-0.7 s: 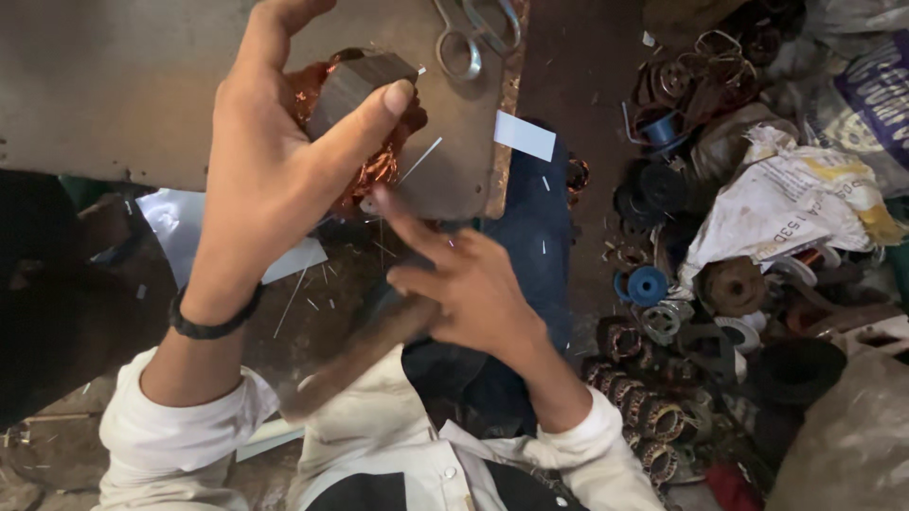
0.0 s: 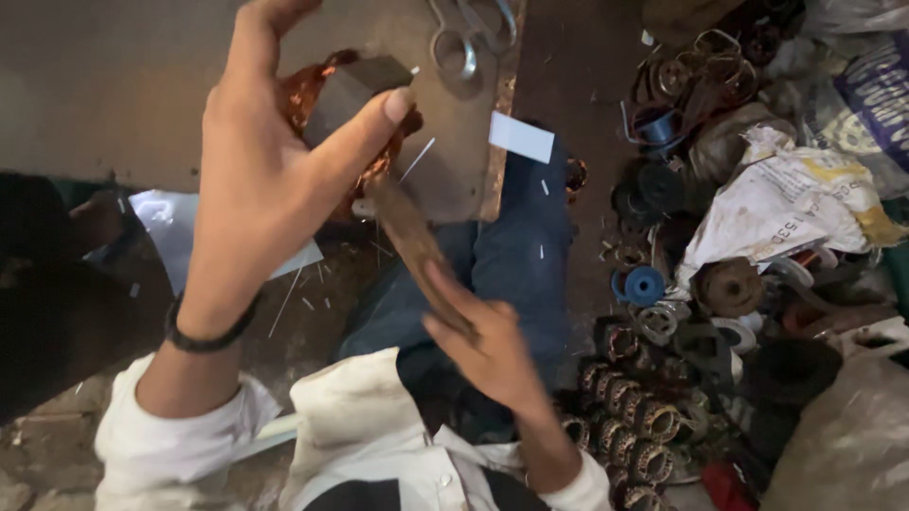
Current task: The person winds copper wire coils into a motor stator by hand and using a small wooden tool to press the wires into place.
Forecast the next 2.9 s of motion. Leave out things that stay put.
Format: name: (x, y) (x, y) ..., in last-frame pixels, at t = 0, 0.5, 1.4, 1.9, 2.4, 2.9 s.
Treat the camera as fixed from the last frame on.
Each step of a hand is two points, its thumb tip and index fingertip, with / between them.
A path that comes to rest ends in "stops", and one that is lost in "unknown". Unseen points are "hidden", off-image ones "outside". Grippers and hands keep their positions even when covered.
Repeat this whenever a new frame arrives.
motor stator with copper coils: (349, 125) (344, 123) (346, 107) (316, 110) (317, 110) (339, 108)
flat wooden stick: (423, 258) (466, 266) (426, 256) (697, 346) (705, 391) (415, 232)
left hand: (395, 94)/(318, 5) (388, 96)/(310, 10) (398, 103)/outside (353, 111)/outside (375, 93)/outside (393, 78)/outside
right hand: (437, 338)/(440, 287) (469, 363)/(471, 318) (445, 335)/(449, 262) (529, 389)/(562, 326) (489, 381)/(499, 344) (427, 310)/(443, 250)

